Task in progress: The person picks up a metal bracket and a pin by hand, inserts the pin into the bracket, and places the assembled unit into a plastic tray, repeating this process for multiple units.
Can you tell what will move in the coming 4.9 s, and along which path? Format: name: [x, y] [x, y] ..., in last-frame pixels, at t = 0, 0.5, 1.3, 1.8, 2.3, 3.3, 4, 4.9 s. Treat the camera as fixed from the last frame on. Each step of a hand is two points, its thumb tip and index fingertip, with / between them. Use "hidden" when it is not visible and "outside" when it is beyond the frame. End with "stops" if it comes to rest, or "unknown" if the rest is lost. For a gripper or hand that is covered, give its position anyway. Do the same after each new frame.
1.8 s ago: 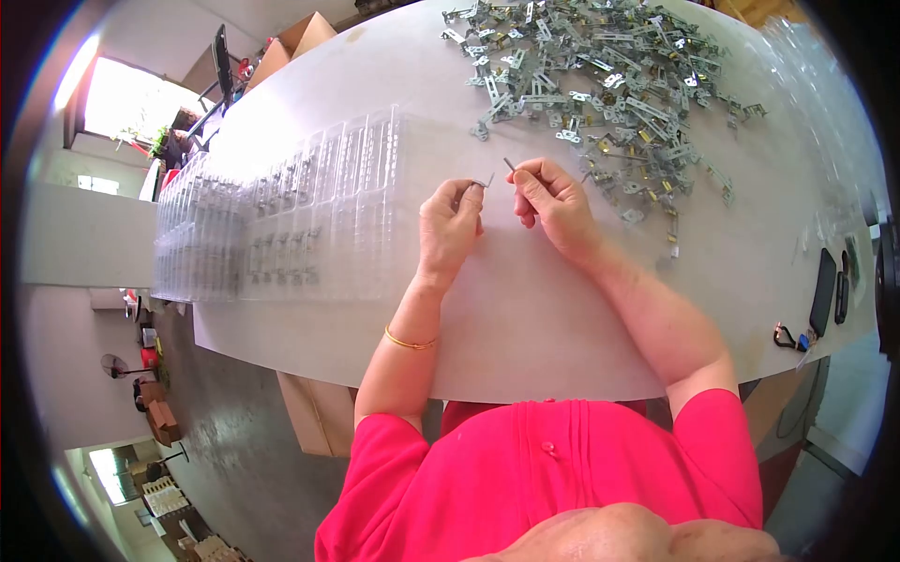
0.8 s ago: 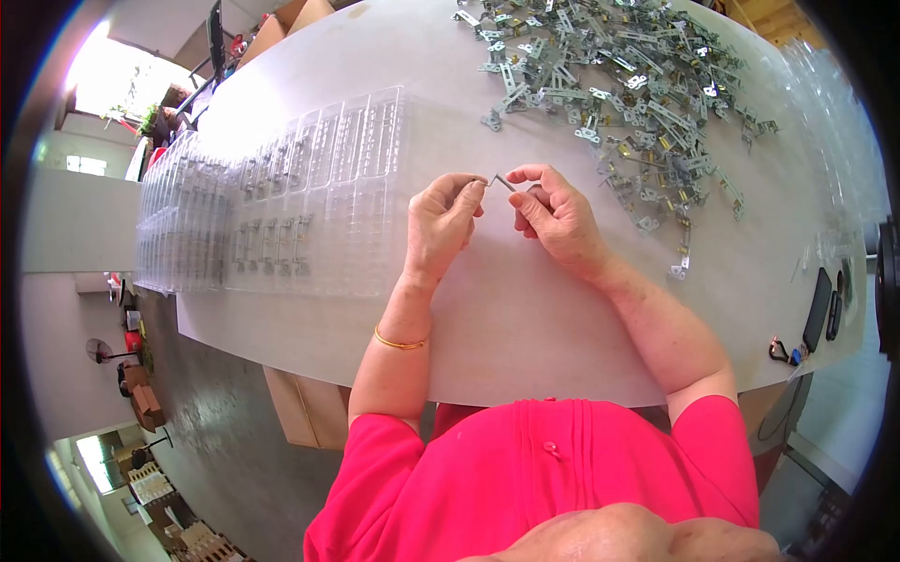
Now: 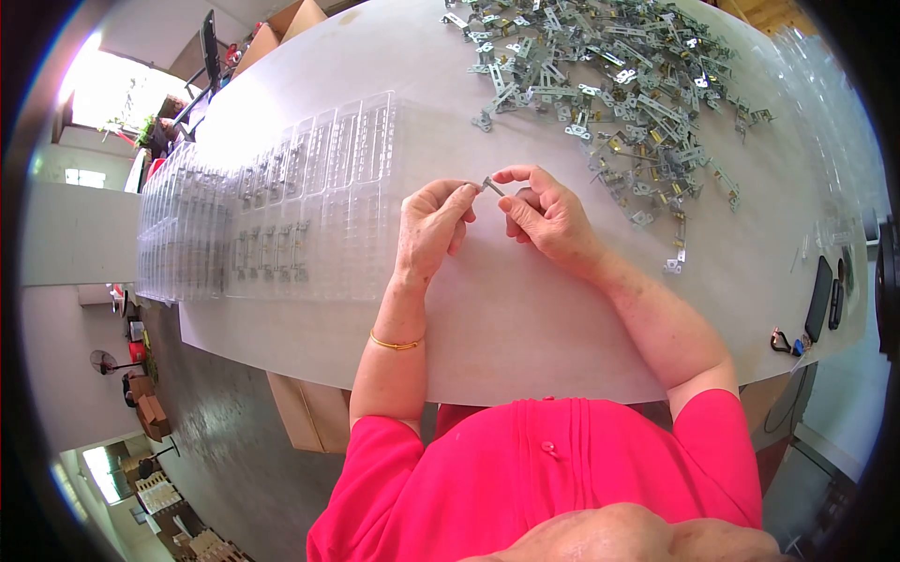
slotted silver metal bracket: [480, 188] [483, 202] [477, 184] [477, 183] [479, 184] [505, 225] [476, 205] [474, 183]
left hand: [470, 187]/[477, 193] [488, 197]/[492, 202] [464, 185]/[477, 190] [465, 184]/[476, 188] [468, 187]/[477, 188] [504, 225]/[498, 222] [461, 181]/[491, 196] [465, 183]/[480, 203]

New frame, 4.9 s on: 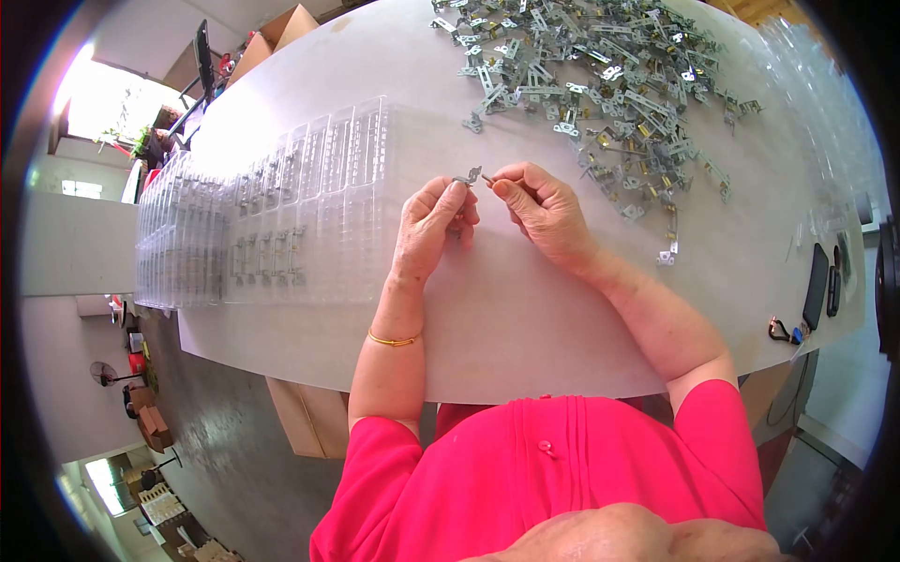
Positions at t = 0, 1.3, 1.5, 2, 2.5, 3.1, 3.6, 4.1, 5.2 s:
slotted silver metal bracket: [465, 183] [481, 194] [464, 182] [471, 189] [477, 213] [476, 203] [473, 164] [487, 174] [474, 182]
thin metal pin: [488, 180] [506, 163] [491, 176] [488, 182] [487, 186] [493, 174] [493, 171] [491, 187] [499, 178]
left hand: [457, 183]/[472, 202] [485, 197]/[482, 215] [452, 179]/[464, 202] [465, 187]/[471, 208] [495, 213]/[482, 221] [489, 203]/[482, 199] [470, 190]/[468, 184] [482, 195]/[471, 177] [474, 197]/[459, 199]
right hand: [497, 186]/[494, 189] [507, 178]/[508, 173] [499, 184]/[498, 186] [496, 190]/[496, 188] [497, 193]/[487, 194] [501, 182]/[495, 184] [507, 184]/[503, 178] [500, 195]/[496, 188] [506, 185]/[504, 184]

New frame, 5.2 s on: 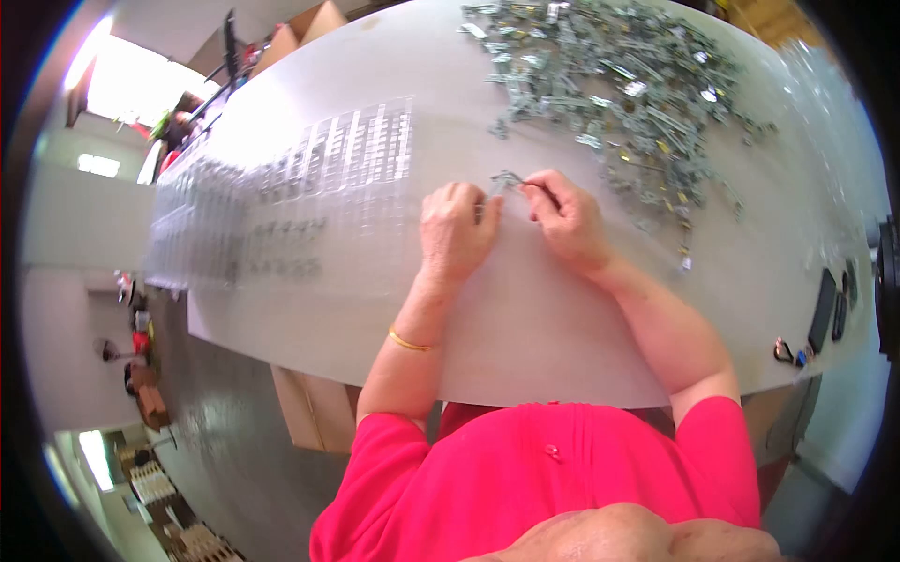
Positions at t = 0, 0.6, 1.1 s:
slotted silver metal bracket: [496, 187] [471, 174] [300, 162]
left hand: [496, 201]/[481, 202] [470, 186]/[458, 187] [303, 162]/[301, 172]

